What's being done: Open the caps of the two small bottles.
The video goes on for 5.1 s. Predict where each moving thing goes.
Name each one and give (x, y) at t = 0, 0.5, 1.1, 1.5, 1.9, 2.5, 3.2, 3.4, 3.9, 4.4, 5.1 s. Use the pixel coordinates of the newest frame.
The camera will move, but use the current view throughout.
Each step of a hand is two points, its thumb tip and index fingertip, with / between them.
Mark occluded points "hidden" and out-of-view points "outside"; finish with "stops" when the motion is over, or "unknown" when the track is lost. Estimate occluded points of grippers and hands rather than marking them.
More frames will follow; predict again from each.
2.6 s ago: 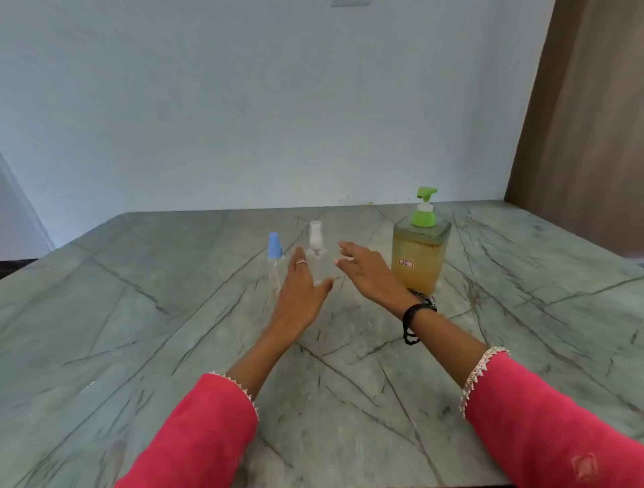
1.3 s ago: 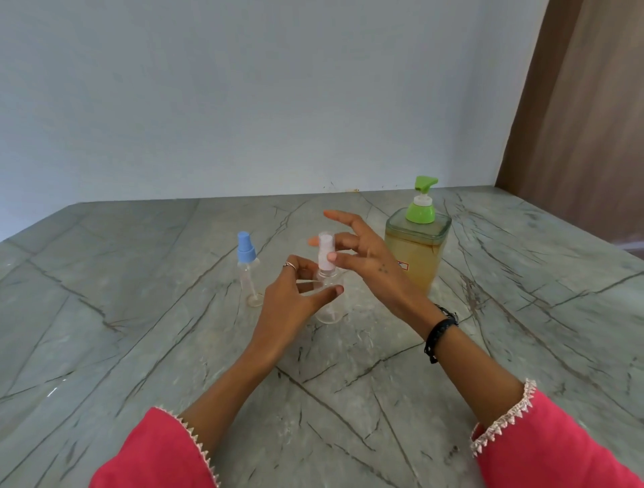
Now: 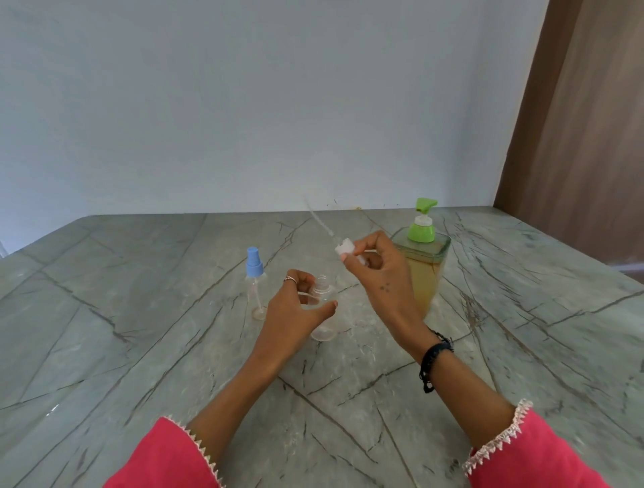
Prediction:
wide clear small bottle: (323, 311) (322, 312) (321, 314) (343, 321) (353, 336) stops
white spray cap with tube: (346, 249) (332, 272) (325, 280) stops
slim clear small bottle: (258, 298) (258, 298) (258, 298) (258, 298) (258, 298) (259, 296) (260, 293) (281, 295) (316, 327) stops
blue spray cap with tube: (254, 263) (254, 263) (254, 263) (254, 263) (254, 263) (256, 263) (259, 263) (282, 262) (318, 280) (316, 283) (341, 218)
left hand: (336, 295)/(316, 277) (334, 304)/(316, 275) (342, 302)/(313, 266) (357, 330)/(334, 280) (368, 341)/(345, 273) (291, 256)/(294, 250) (273, 285)/(255, 260) (295, 278)/(286, 261) (332, 317)/(315, 273) (325, 321)/(319, 279) (327, 315)/(317, 277)
right hand: (343, 254)/(352, 254) (329, 276)/(332, 259) (336, 289)/(340, 263) (357, 322)/(349, 293) (379, 318)/(372, 299) (312, 268)/(300, 259) (287, 286)/(283, 252) (290, 278)/(296, 235) (302, 285)/(317, 283) (312, 283)/(314, 271) (326, 209)/(339, 209)

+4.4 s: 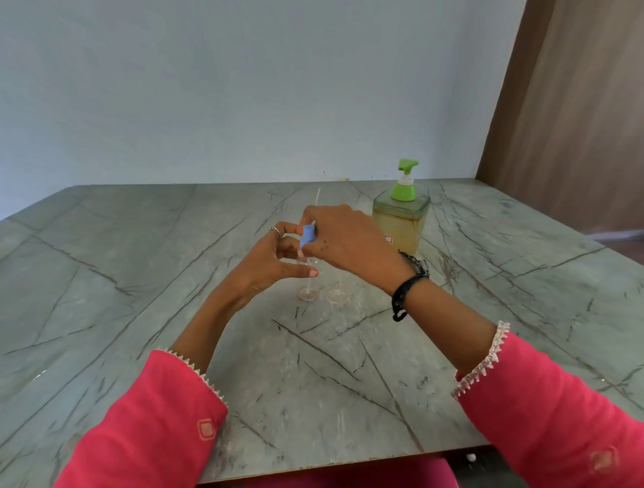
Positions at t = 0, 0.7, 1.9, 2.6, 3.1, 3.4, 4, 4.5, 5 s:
blue spray cap with tube: (308, 236) (330, 173) (318, 249) (317, 259) (315, 265) (316, 265) (321, 257) stops
left hand: (316, 272)/(310, 235) (317, 267)/(309, 233) (308, 266)/(301, 243) (309, 265)/(300, 243) (309, 266)/(300, 244) (309, 266)/(300, 244) (312, 266)/(305, 244) (315, 268)/(307, 247) (318, 282)/(307, 251)
right hand: (304, 237)/(305, 227) (317, 165)/(328, 166) (319, 247)/(330, 239) (313, 256)/(325, 261) (323, 257)/(321, 254) (326, 253)/(325, 252) (326, 240)/(327, 254) (335, 240)/(332, 252) (358, 267)/(337, 262)

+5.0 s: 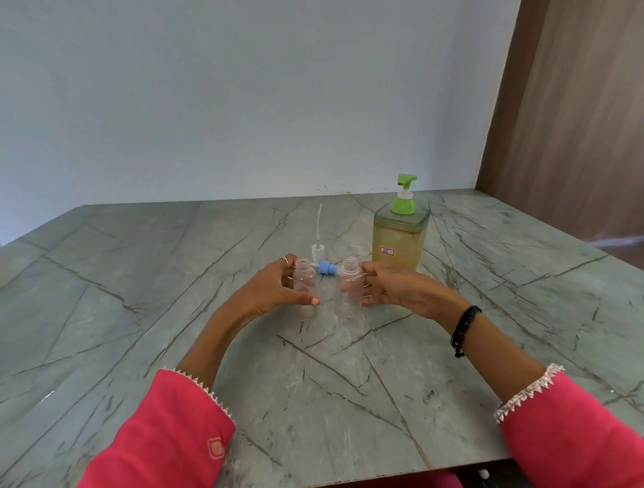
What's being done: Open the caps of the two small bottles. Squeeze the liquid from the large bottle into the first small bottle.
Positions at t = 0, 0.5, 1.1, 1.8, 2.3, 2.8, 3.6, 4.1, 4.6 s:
wide clear small bottle: (350, 289) (342, 287) (342, 287) (348, 291) (340, 270) (331, 263) (331, 254) stops
slim clear small bottle: (305, 289) (286, 281) (273, 271) (273, 271) (273, 271) (273, 271) (349, 296) (351, 293) (350, 284)
large soap bottle with green pump: (399, 244) (399, 244) (399, 244) (399, 244) (399, 244) (399, 244) (399, 244) (399, 244) (410, 256)
left hand: (321, 296)/(310, 265) (301, 285)/(287, 261) (299, 270)/(261, 217) (348, 273)/(347, 253) (307, 251)/(296, 218) (296, 273)/(268, 236) (365, 307)/(355, 276) (368, 304)/(353, 269) (366, 297)/(339, 265)
right hand: (360, 280)/(340, 276) (330, 307)/(327, 274) (330, 306)/(327, 274) (339, 310)/(343, 281) (331, 286)/(337, 257) (325, 279)/(338, 245) (383, 273)/(386, 268) (389, 247)/(424, 196) (395, 253)/(432, 212)

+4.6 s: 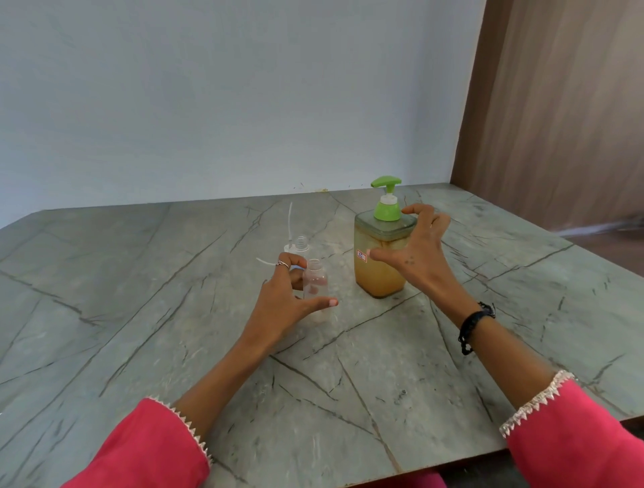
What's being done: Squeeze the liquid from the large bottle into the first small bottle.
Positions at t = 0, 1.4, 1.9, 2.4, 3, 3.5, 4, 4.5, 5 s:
slim clear small bottle: (316, 287) (339, 227) (342, 216) (344, 215) (347, 216) (347, 216) (348, 215) (349, 225) (348, 216)
large soap bottle with green pump: (382, 254) (382, 278) stops
left hand: (338, 298)/(310, 266) (357, 238)/(344, 214) (356, 235)/(343, 210) (362, 237)/(348, 208) (366, 236)/(353, 208) (365, 236)/(351, 209) (365, 235)/(350, 208) (368, 241)/(351, 213) (364, 235)/(350, 208)
right hand: (367, 251)/(402, 208) (375, 211)/(374, 190) (372, 216)/(378, 187) (367, 222)/(374, 192) (367, 221)/(374, 193) (366, 219)/(374, 195) (367, 220)/(375, 191) (370, 221)/(375, 206) (368, 221)/(372, 192)

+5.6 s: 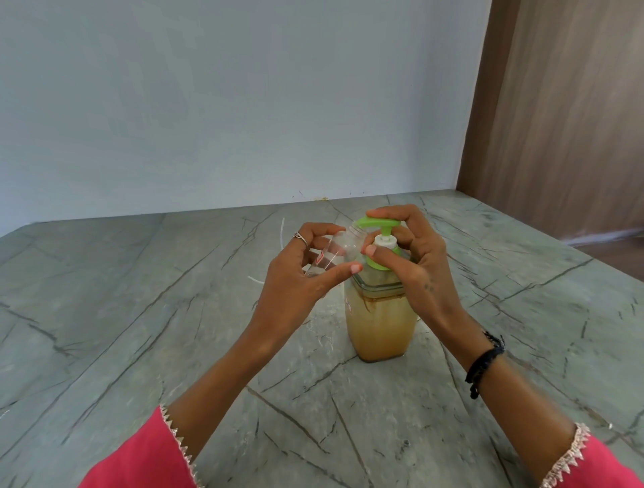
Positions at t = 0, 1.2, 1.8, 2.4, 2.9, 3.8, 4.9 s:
right hand: (366, 243)/(369, 214) (365, 241)/(369, 213) (366, 240)/(371, 216) (369, 238)/(375, 227) (368, 239)/(374, 216) (361, 251)/(373, 211) (360, 249)/(375, 224)

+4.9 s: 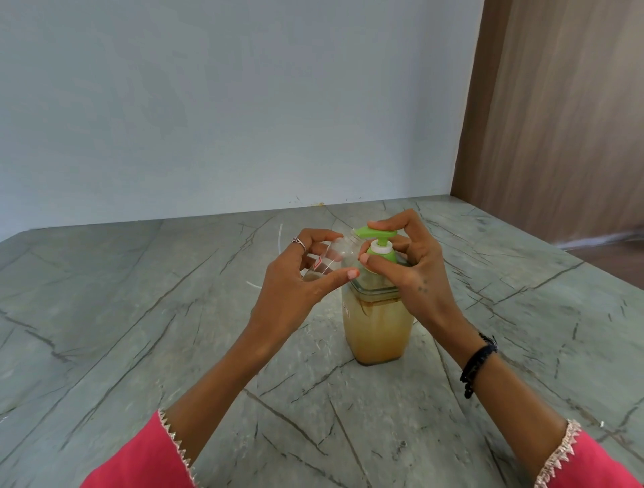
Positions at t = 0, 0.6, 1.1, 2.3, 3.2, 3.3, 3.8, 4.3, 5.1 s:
right hand: (357, 253)/(371, 229) (358, 253)/(370, 217) (356, 252)/(371, 225) (357, 252)/(371, 226) (349, 261)/(364, 217) (348, 262)/(356, 226) (355, 255)/(366, 232) (355, 262)/(368, 213) (357, 255)/(371, 227)

